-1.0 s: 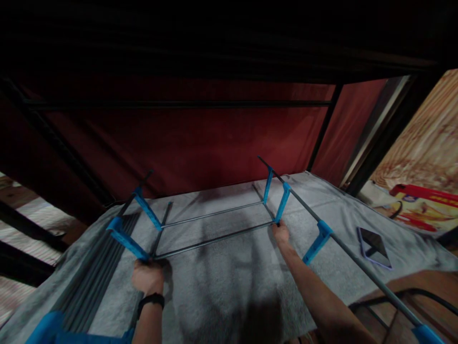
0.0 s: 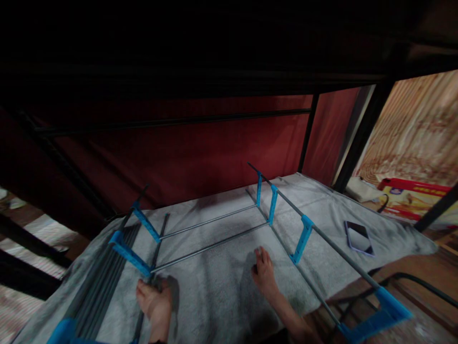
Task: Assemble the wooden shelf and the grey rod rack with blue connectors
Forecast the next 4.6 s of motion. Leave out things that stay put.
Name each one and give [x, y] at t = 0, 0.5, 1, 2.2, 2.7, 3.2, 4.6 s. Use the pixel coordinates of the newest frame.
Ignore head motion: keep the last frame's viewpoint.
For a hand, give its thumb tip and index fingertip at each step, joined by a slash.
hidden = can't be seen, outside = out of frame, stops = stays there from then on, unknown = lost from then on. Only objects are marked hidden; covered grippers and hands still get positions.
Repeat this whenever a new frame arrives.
left hand: [168, 284]/[148, 281] [190, 310]/[186, 294] [192, 307]/[185, 293] [201, 311]/[205, 294] [203, 313]/[208, 294] [198, 314]/[206, 295] [211, 273]/[212, 271]
right hand: [257, 267]/[255, 252] [256, 290]/[251, 273] [257, 290]/[253, 274] [255, 290]/[254, 270] [255, 289]/[254, 270] [255, 289]/[252, 274] [254, 296]/[249, 284]

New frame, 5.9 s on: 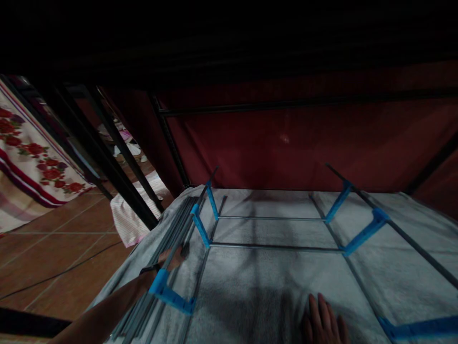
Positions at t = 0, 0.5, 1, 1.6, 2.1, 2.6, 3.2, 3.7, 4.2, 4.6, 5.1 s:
grey metal rod: hidden hidden hidden [256, 238] [266, 259] [271, 275] [271, 274] [277, 270] [274, 270] stops
right hand: [309, 322]/[305, 294] [309, 321]/[307, 300] [308, 324]/[303, 306] [312, 325]/[305, 307] [313, 322]/[312, 301] [324, 310]/[317, 290] [312, 282]/[305, 269] [316, 274]/[309, 268] [314, 278]/[305, 268] stops

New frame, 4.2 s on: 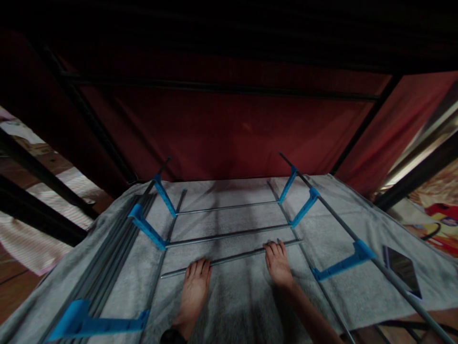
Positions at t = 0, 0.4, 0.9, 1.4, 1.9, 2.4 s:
left hand: [204, 273]/[209, 263] [201, 275]/[209, 263] [198, 274]/[207, 263] [197, 274]/[206, 263] [196, 275]/[207, 261] [206, 257]/[219, 241]
right hand: [269, 254]/[263, 247] [269, 254]/[262, 247] [268, 254]/[261, 249] [268, 253]/[262, 248] [262, 256]/[253, 251] [246, 252]/[239, 247]

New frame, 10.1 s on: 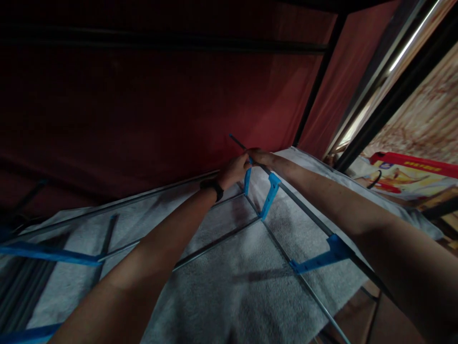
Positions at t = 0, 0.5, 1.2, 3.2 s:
grey metal rod: [161, 189] [156, 189] [153, 191] [147, 192]

